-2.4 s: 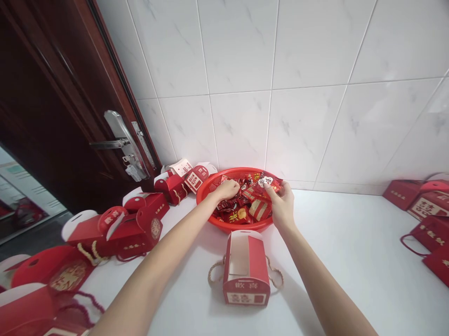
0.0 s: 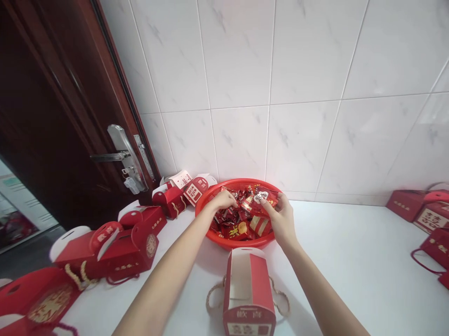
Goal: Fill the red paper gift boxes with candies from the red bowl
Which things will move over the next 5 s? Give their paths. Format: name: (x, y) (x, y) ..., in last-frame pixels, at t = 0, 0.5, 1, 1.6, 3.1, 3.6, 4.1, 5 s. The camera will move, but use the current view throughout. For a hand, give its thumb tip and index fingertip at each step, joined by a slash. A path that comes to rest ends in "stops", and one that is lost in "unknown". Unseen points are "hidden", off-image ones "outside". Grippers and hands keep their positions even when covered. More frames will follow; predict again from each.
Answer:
red gift box with tan rope handles: (248, 294) (248, 294) (248, 294) (248, 294) (252, 335) outside (250, 309) (260, 295)
red snack packet with candies: (267, 199) (267, 198) (267, 199) (260, 230) (288, 319) (278, 325) (295, 295) (249, 253)
small red and white wrapped candy: hidden (234, 193) (237, 188) (240, 219) (235, 283) (230, 295) (235, 309) (247, 298)
left hand: (237, 207)/(236, 208) (237, 194)/(234, 196) (243, 191)/(235, 184) (248, 229)/(243, 220) (236, 273)/(234, 285) (229, 289)/(237, 298) (239, 329)/(256, 284) (247, 334)/(247, 291)
right hand: (261, 196)/(267, 195) (261, 195)/(268, 195) (262, 195)/(268, 195) (250, 232)/(255, 228) outside/(258, 332) outside (289, 308)/(279, 295) (237, 295)/(244, 244)

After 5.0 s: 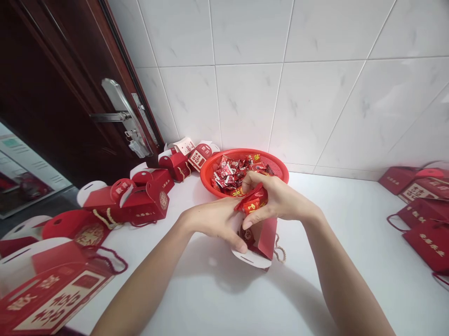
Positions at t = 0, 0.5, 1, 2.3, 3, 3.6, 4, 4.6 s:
red snack packet with candies: (253, 201) (247, 204) (259, 229) (246, 229) (247, 230) (247, 230) hidden hidden
left hand: (247, 254)/(248, 230) (251, 251)/(250, 230) (247, 254)/(257, 206) (239, 249)/(249, 189) (241, 243)/(254, 188) (248, 247)/(257, 188) (252, 234)/(266, 187) (247, 228)/(272, 196)
right hand: (241, 229)/(248, 195) (245, 206)/(246, 194) (259, 226)/(248, 221) (258, 219)/(250, 227) (266, 218)/(265, 222) (261, 226)/(253, 223) (266, 225)/(252, 220) (271, 223)/(266, 222)

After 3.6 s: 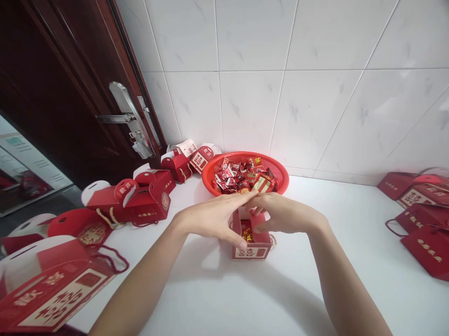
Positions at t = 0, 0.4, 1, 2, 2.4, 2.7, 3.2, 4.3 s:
red gift box with tan rope handles: (252, 236) (255, 238) (255, 237) (256, 238) (257, 239) (256, 240) (258, 241) (274, 258)
left hand: (249, 248)/(258, 190) (252, 235)/(267, 190) (248, 229)/(272, 198) (247, 227)/(243, 233) (251, 232)/(251, 231) (250, 233)/(253, 226) (254, 236)/(253, 224) (276, 221)/(285, 199)
right hand: (261, 228)/(254, 225) (266, 227)/(252, 222) (271, 225)/(266, 224) (261, 226)/(262, 221) (271, 223)/(270, 229) (276, 228)/(280, 238) (280, 226)/(284, 233) (283, 226)/(282, 227)

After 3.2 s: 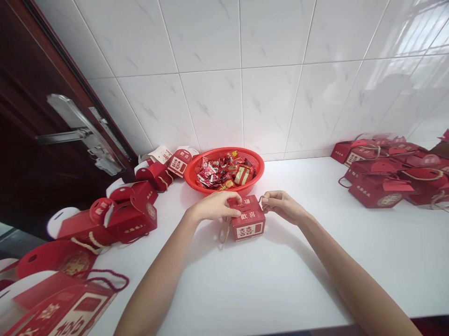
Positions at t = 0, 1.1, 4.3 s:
red gift box with tan rope handles: (247, 218) (260, 224) hidden
left hand: (243, 215)/(241, 208) (256, 195)/(260, 178) (279, 231)/(278, 230)

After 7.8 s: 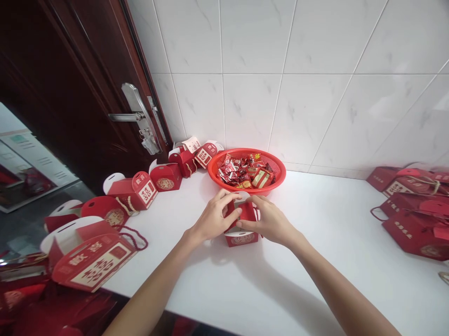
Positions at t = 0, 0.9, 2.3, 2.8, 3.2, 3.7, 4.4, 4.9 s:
left hand: (239, 209)/(243, 199) (229, 220)/(237, 201) (239, 178)/(241, 176) (242, 192)/(248, 186) (246, 180)/(249, 177) (233, 167)/(239, 158) (244, 192)/(248, 183) (244, 176)/(247, 168)
right hand: (239, 222)/(241, 207) (268, 223)/(261, 200) (276, 211)/(270, 212) (268, 216)/(266, 219) (267, 217)/(265, 219) (267, 218)/(265, 220) (267, 221)/(264, 220) (268, 223)/(263, 220)

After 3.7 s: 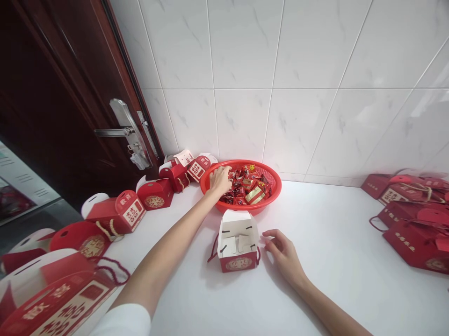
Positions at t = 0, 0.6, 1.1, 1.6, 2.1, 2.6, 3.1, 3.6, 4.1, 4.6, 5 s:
red candy packets with dark patterned wrapper: hidden hidden (242, 184) (240, 179) (246, 176) (250, 175) (264, 176) (268, 180) stops
left hand: (228, 181)/(233, 171) (240, 207)/(244, 196) (240, 190)/(242, 181) (240, 174)/(241, 176) (244, 175)/(245, 178) (249, 176)/(244, 181) (244, 170)/(243, 176) (240, 180)/(242, 177) (245, 179)/(247, 176) (242, 172)/(241, 175) (242, 175)/(240, 165)
right hand: (265, 237)/(263, 238) (266, 241)/(263, 239) (267, 242)/(262, 239) (269, 220)/(264, 217) (243, 176)/(247, 178) (249, 171)/(255, 175) (263, 169)/(266, 171) (268, 169)/(271, 173) (268, 170)/(271, 173) stops

